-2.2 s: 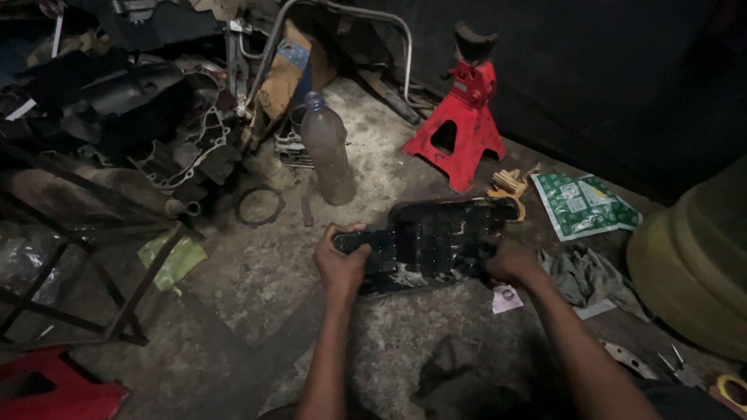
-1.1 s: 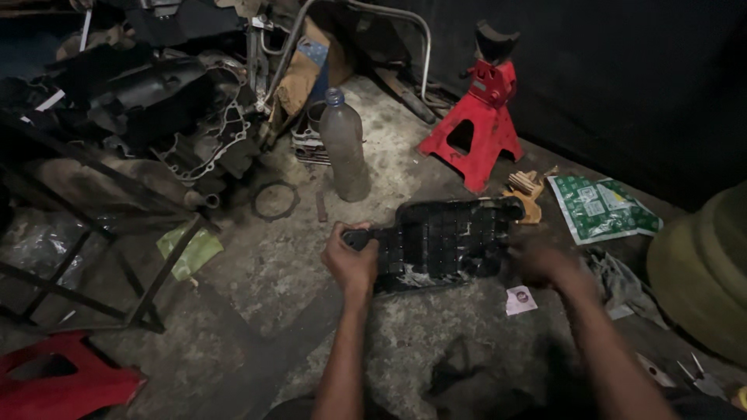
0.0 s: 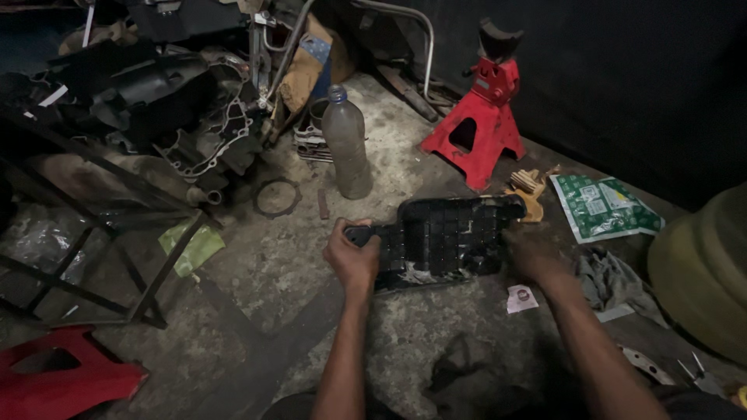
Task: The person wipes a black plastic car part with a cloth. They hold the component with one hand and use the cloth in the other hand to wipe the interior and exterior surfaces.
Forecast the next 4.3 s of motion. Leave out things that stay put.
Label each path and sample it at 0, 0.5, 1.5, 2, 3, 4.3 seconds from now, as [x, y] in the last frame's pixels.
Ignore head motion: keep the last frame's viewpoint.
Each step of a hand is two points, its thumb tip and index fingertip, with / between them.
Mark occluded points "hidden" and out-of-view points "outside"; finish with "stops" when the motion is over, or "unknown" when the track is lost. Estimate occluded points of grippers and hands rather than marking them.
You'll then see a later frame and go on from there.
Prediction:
small dark scrubbing brush: [507, 252] [493, 269] [468, 284] [461, 275] [447, 277] [431, 274]
right hand: [507, 258]/[502, 227] [495, 287]/[485, 248] [469, 289]/[461, 285] [471, 299]/[451, 259] [457, 295]/[437, 261] [446, 289]/[414, 260]

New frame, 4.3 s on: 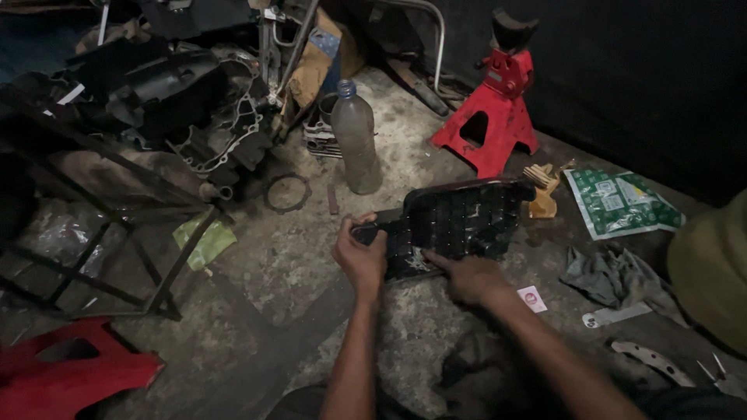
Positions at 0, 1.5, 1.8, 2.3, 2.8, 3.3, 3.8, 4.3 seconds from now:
small dark scrubbing brush: [441, 268] [434, 270] [445, 276] [438, 272] [442, 274] [426, 273] [432, 282] [423, 270]
right hand: [456, 284]/[424, 255] [449, 293]/[420, 253] [453, 298]/[426, 258] [459, 287]/[427, 258] [455, 295]/[442, 260] [427, 308]/[418, 255] [436, 319]/[416, 267] [437, 302]/[414, 253]

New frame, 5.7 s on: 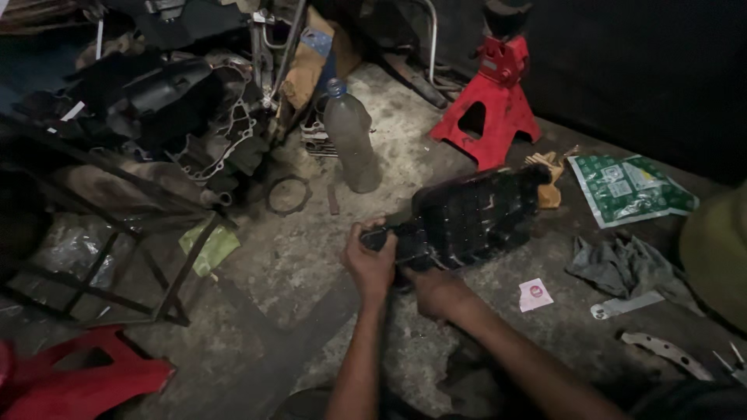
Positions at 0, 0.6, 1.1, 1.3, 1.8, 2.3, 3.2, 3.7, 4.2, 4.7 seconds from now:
dark grey-brown wiping cloth: [473, 370] [473, 370] [473, 370] [473, 370] [473, 370] [473, 370] [473, 370] [461, 383] [444, 362] [453, 358]
small dark scrubbing brush: [409, 278] [404, 280] [391, 270] [391, 271] [388, 265] [385, 262] hidden hidden hidden hidden
left hand: [389, 237]/[377, 228] [398, 231]/[379, 231] [374, 224]/[372, 237] [373, 224]/[374, 238] [367, 226]/[376, 232] [357, 226]/[377, 227] [370, 217]/[377, 223] [414, 226]/[392, 219] [402, 228]/[388, 220] [405, 231]/[390, 221]
right hand: [425, 298]/[405, 267] [419, 306]/[401, 271] [397, 291]/[392, 262] [396, 307]/[394, 256] [391, 293]/[390, 247] [393, 288]/[392, 239] [484, 354]/[476, 330] [457, 386]/[453, 363] [452, 337]/[463, 321] [466, 364]/[461, 332]

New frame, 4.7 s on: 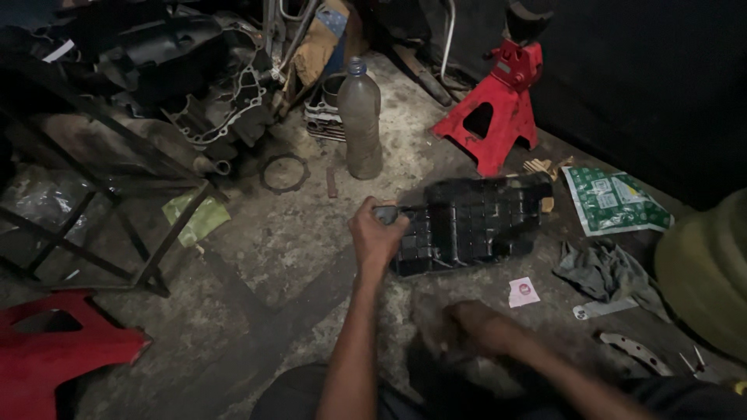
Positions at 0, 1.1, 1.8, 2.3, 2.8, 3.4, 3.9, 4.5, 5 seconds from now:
dark grey-brown wiping cloth: [446, 341] [455, 347] [451, 322] [442, 318] [442, 320] [439, 322] [458, 310] [454, 315] [452, 308]
left hand: [404, 218]/[390, 206] [402, 215]/[389, 205] [410, 225]/[401, 208] [409, 215]/[403, 199] [408, 220]/[405, 205] [411, 225]/[407, 209] [411, 219]/[405, 203] stops
right hand: [449, 352]/[445, 321] [498, 316]/[499, 302] [440, 252]/[438, 247] [433, 253]/[434, 242] [423, 272]/[429, 252] [431, 309]/[431, 248] [481, 246]/[489, 243] [454, 262]/[457, 252] [459, 254]/[446, 239]

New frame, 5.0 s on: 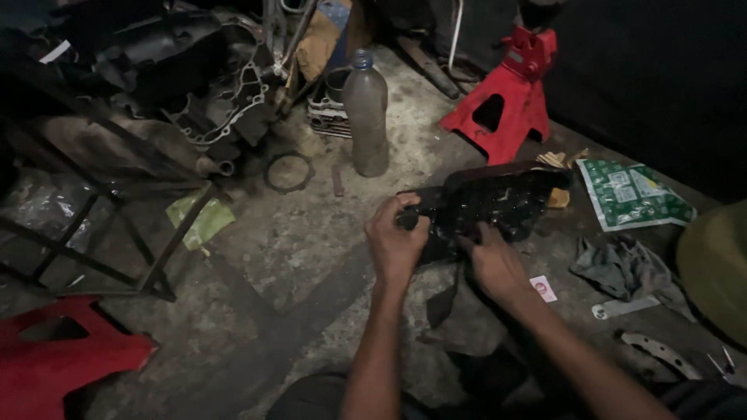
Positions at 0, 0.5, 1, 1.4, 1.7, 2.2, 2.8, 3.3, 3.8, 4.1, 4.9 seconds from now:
left hand: [417, 214]/[413, 199] [426, 220]/[419, 201] [424, 216]/[417, 201] [428, 217]/[419, 203] [426, 217]/[418, 206] [425, 219]/[416, 207] [430, 222]/[423, 204] [432, 222]/[421, 205] [421, 220]/[412, 204] [417, 217]/[407, 200] [417, 217]/[407, 202]
right hand: [473, 252]/[458, 236] [484, 277]/[495, 271] [470, 257]/[458, 234] [499, 266]/[506, 257] [485, 248]/[472, 240] [472, 245]/[470, 235] [469, 250]/[464, 238] [486, 263]/[496, 260] [457, 258]/[460, 241] [460, 240]/[461, 224] [448, 256]/[450, 241]

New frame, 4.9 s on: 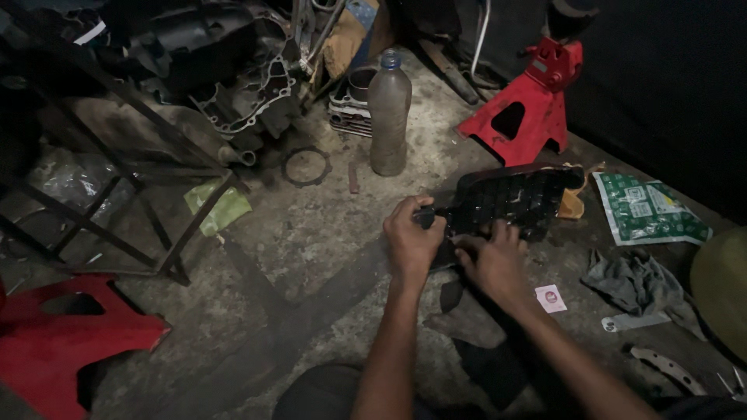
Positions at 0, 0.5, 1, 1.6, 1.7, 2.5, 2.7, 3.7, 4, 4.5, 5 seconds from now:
right hand: [462, 257]/[465, 243] [457, 266]/[463, 241] [468, 245]/[472, 236] [465, 246]/[469, 238] [463, 246]/[469, 240] [464, 251]/[468, 230] [461, 252]/[477, 242] [463, 253]/[463, 237] [458, 250]/[462, 226] [479, 239]/[482, 231] [467, 251]/[469, 241]

